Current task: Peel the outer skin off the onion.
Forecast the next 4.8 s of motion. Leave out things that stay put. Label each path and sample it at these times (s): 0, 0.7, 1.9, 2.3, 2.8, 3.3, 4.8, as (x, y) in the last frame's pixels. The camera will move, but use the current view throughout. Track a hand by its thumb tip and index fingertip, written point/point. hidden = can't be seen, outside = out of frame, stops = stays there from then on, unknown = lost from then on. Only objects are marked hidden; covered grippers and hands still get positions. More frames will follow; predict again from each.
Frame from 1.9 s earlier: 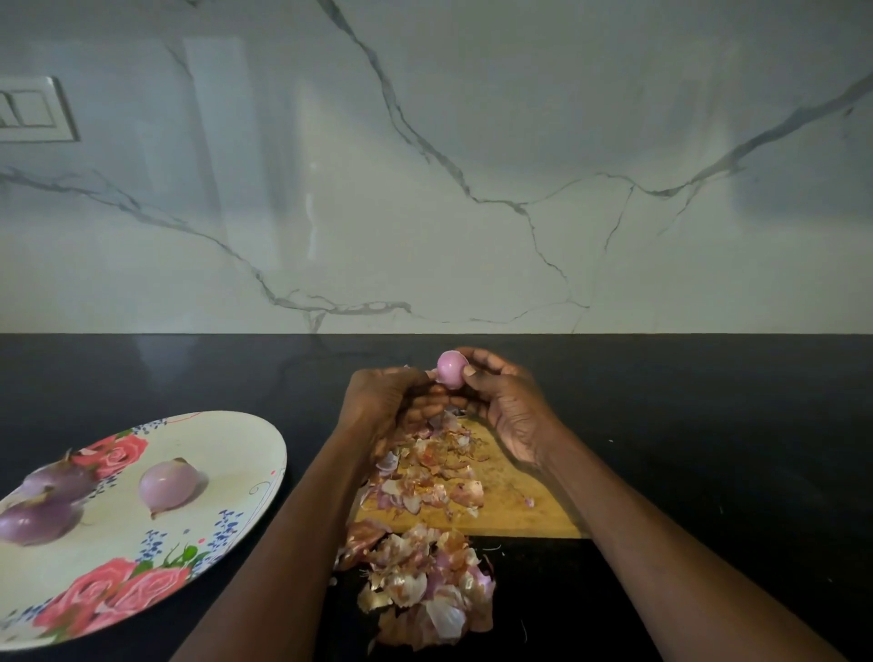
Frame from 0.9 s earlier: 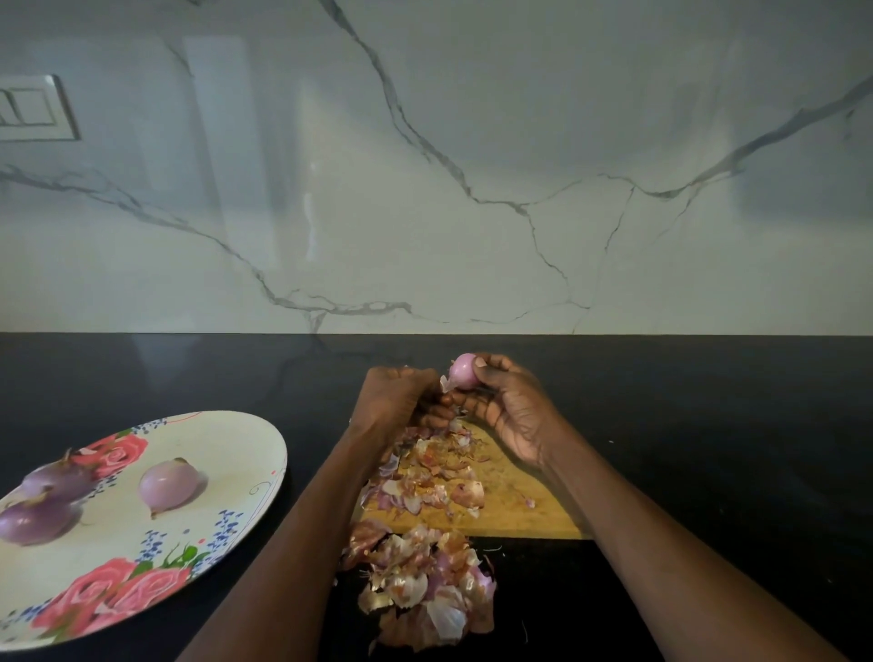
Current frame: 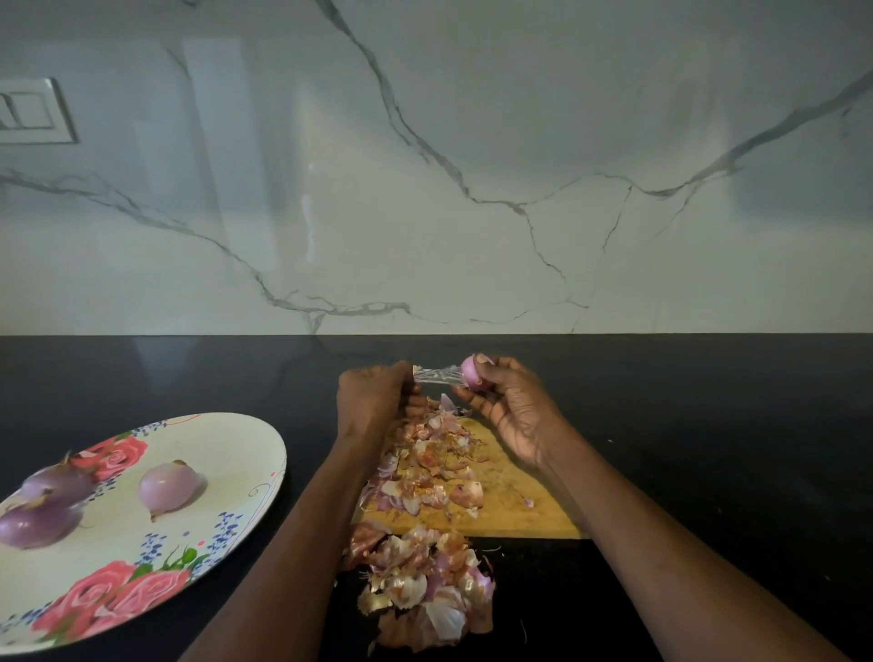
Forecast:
small red onion: (475, 371) (468, 373) (456, 377) (461, 376) (454, 379) stops
thin strip of onion skin: (435, 374) (416, 368) hidden hidden hidden hidden hidden
left hand: (405, 377)/(414, 389) (380, 372)/(391, 379) (442, 375)/(446, 367) (434, 371)/(448, 367) (431, 366)/(448, 376) (426, 367)/(434, 372) (438, 370)/(441, 382)
right hand: (471, 363)/(474, 363) (479, 368)/(470, 366) (458, 377)/(449, 359) (446, 382)/(451, 364) (454, 372)/(447, 377) (448, 380)/(442, 368) (459, 374)/(447, 373)

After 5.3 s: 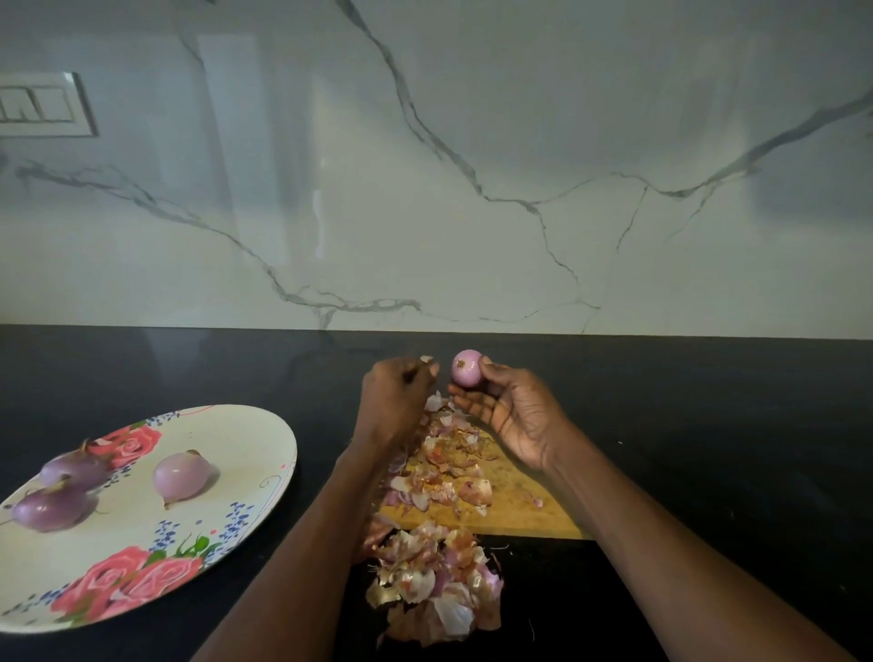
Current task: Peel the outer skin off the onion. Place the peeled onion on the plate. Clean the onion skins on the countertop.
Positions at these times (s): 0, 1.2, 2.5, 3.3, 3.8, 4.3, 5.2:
small red onion: (468, 369) (476, 360) (113, 487) (58, 551) stops
wooden cutting board: (486, 482) (486, 482) (486, 482) (486, 482) (480, 469) (467, 443) (464, 393)
left hand: (428, 363)/(434, 382) (422, 359)/(434, 346) (36, 483)/(68, 436) (271, 416)/(292, 414) (363, 416)/(364, 423) (334, 415)/(342, 409) (315, 359)/(350, 369)
right hand: (476, 367)/(463, 369) (465, 378)/(478, 349) (84, 517)/(132, 472) (380, 430)/(384, 435) (528, 445)/(559, 440) (572, 429)/(568, 421) (574, 392)/(571, 373)

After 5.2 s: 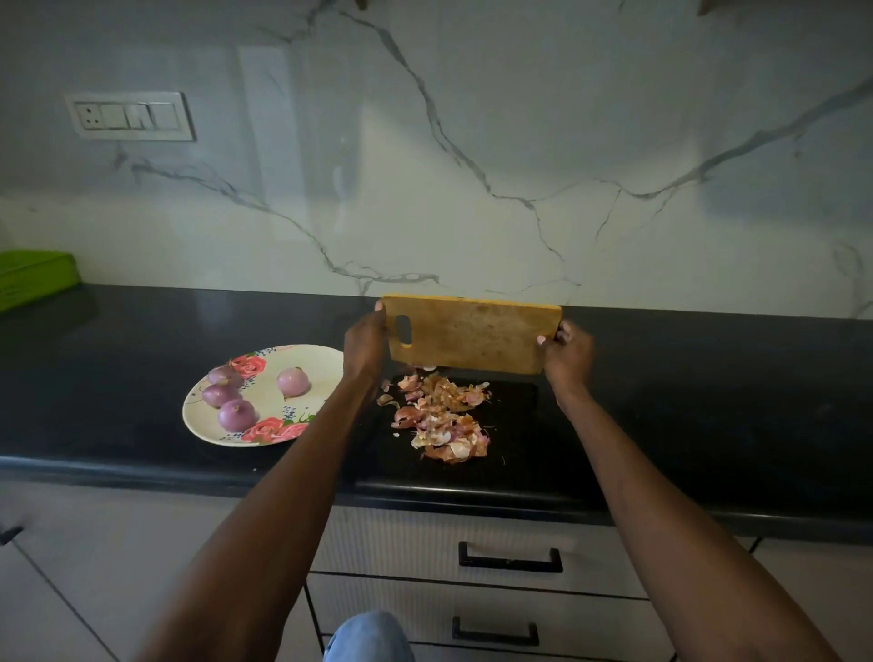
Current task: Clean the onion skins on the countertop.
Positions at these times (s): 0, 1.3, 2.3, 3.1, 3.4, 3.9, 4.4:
wooden cutting board: (471, 334) (614, 389) (619, 398) stops
pile of onion skins: (441, 414) (441, 414) (445, 410) (440, 391) stops
left hand: (381, 309)/(399, 318) (576, 401)/(567, 401) (447, 467)/(407, 385) (420, 317)/(422, 335) (423, 304)/(432, 319) (439, 301)/(447, 330) (430, 332)/(443, 367)
right hand: (542, 338)/(542, 326) (651, 426)/(664, 430) (456, 458)/(479, 412) (454, 346)/(471, 345) (444, 314)/(444, 324) (438, 311)/(438, 337) (444, 346)/(435, 378)

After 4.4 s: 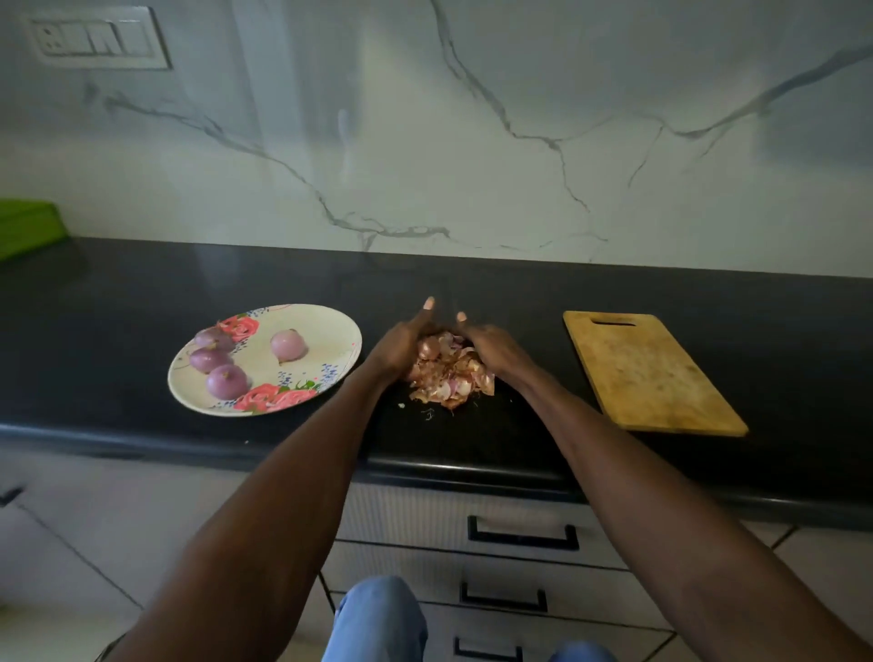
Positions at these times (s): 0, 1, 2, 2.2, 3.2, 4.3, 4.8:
pile of onion skins: (446, 369) (418, 376) (378, 337) (254, 385) (139, 656) outside outside
left hand: (438, 297)/(453, 335) (390, 315)/(405, 320) (300, 319)/(328, 327) (144, 382)/(184, 386) outside outside (99, 567)/(111, 546)
right hand: (454, 312)/(443, 347) (409, 391)/(413, 365) (356, 327)/(354, 334) (234, 375)/(217, 373) (97, 661)/outside outside/(113, 655) (183, 525)/(160, 513)

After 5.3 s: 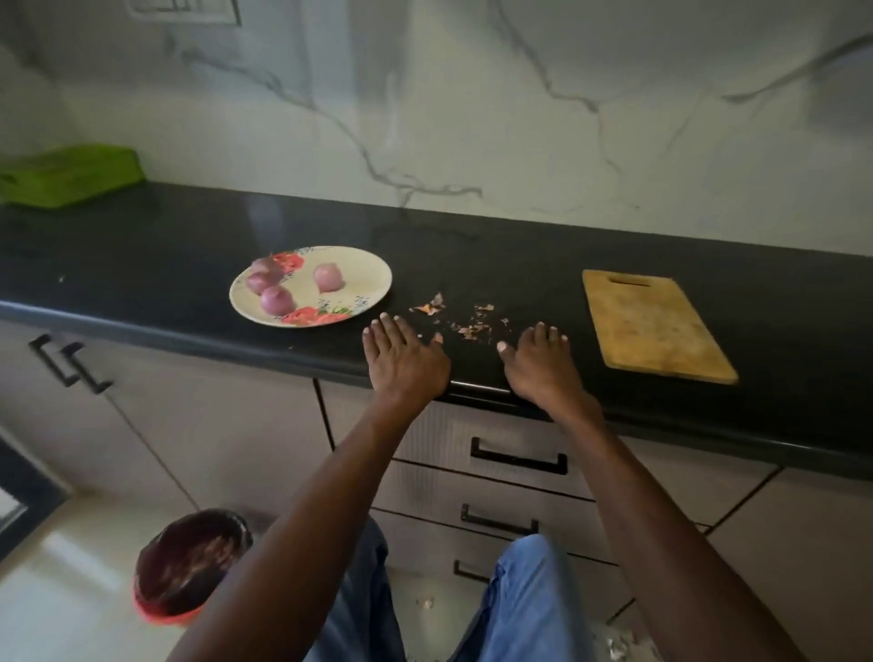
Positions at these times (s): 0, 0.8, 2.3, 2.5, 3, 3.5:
small onion skin scraps: (461, 321) (472, 321) (475, 332) (472, 339) (470, 335) (464, 338)
left hand: (433, 335)/(391, 316) (452, 290)/(449, 275) (473, 293)/(472, 316) (469, 296)/(472, 336) (401, 322)/(424, 319) (438, 376)/(494, 406)
right hand: (503, 341)/(532, 324) (491, 304)/(503, 287) (477, 304)/(472, 326) (473, 304)/(468, 339) (520, 283)/(488, 304) (468, 263)/(435, 296)

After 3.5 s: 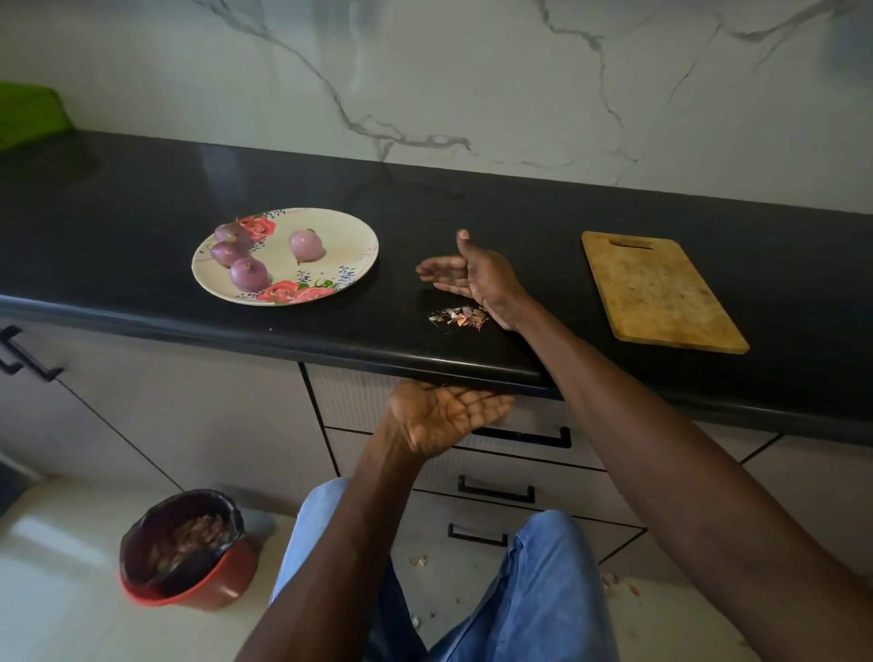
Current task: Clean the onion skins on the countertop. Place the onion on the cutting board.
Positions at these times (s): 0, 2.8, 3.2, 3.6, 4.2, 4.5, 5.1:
small onion skin scraps: (460, 317) (160, 541) hidden hidden hidden hidden hidden
left hand: (433, 360)/(494, 388) (140, 540)/(147, 528) (126, 537)/(134, 536) (133, 522)/(139, 523) (158, 456)/(173, 453) (298, 344)/(297, 330) (581, 274)/(578, 290)
right hand: (462, 234)/(425, 271) (188, 502)/(180, 509) (175, 507)/(177, 509) (173, 509)/(168, 514) (220, 433)/(219, 445) (355, 346)/(346, 336) (690, 282)/(692, 291)

